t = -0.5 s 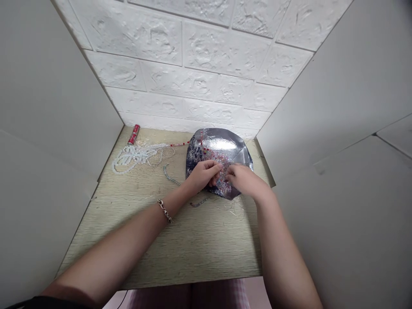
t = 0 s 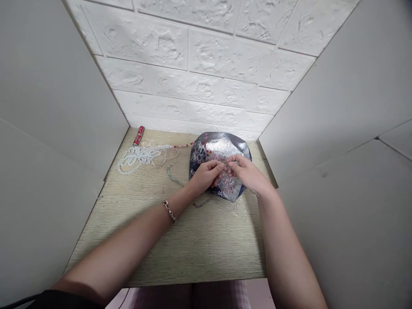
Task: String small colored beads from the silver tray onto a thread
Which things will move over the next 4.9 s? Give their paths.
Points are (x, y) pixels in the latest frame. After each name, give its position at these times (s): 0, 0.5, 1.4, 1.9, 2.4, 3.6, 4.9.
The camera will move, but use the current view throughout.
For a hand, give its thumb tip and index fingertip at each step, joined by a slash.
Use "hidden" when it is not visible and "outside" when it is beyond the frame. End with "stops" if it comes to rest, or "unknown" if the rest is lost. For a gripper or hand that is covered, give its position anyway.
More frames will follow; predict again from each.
left hand: (226, 165)/(222, 174) (226, 165)/(225, 172) (228, 170)/(226, 177) (228, 170)/(225, 178) (228, 170)/(225, 178) (230, 174)/(222, 183) (230, 174)/(223, 184)
right hand: (229, 163)/(227, 165) (232, 161)/(230, 164) (237, 161)/(232, 158) (244, 178)/(238, 183) (243, 172)/(233, 165) (253, 184)/(241, 176) (249, 183)/(247, 179)

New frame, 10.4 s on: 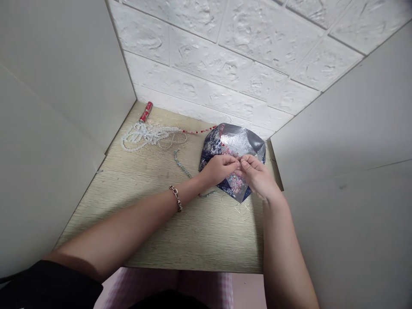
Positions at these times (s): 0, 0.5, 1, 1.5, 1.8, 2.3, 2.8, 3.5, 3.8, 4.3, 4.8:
left hand: (240, 165)/(239, 172) (240, 164)/(241, 168) (240, 161)/(240, 167) (236, 157)/(236, 162) (235, 157)/(235, 162) (237, 157)/(235, 163) (238, 158)/(237, 164) (239, 160)/(236, 166) (238, 161)/(236, 166) (237, 162)/(233, 167) (238, 163)/(233, 168)

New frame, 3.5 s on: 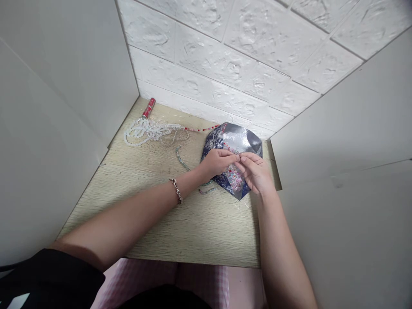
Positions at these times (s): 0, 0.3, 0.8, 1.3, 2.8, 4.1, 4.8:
left hand: (240, 158)/(237, 163) (239, 158)/(236, 164) (238, 159)/(234, 165) (238, 160)/(234, 166) (237, 155)/(236, 160) (233, 156)/(235, 157) (234, 154)/(237, 155)
right hand: (241, 158)/(242, 156) (240, 159)/(241, 157) (238, 160)/(239, 158) (238, 162)/(238, 161) (239, 157)/(240, 153) (229, 166)/(225, 168) (227, 164)/(221, 165)

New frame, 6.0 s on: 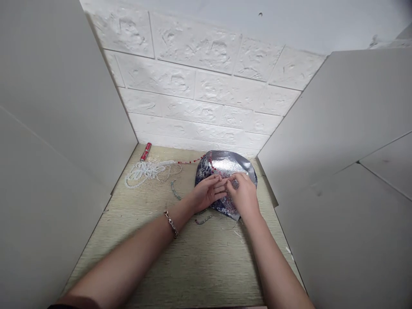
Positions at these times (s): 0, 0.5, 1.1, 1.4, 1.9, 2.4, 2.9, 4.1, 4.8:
left hand: (222, 179)/(219, 180) (220, 180)/(219, 181) (223, 181)/(223, 184) (225, 182)/(224, 186) (227, 183)/(223, 188) (227, 182)/(227, 187) stops

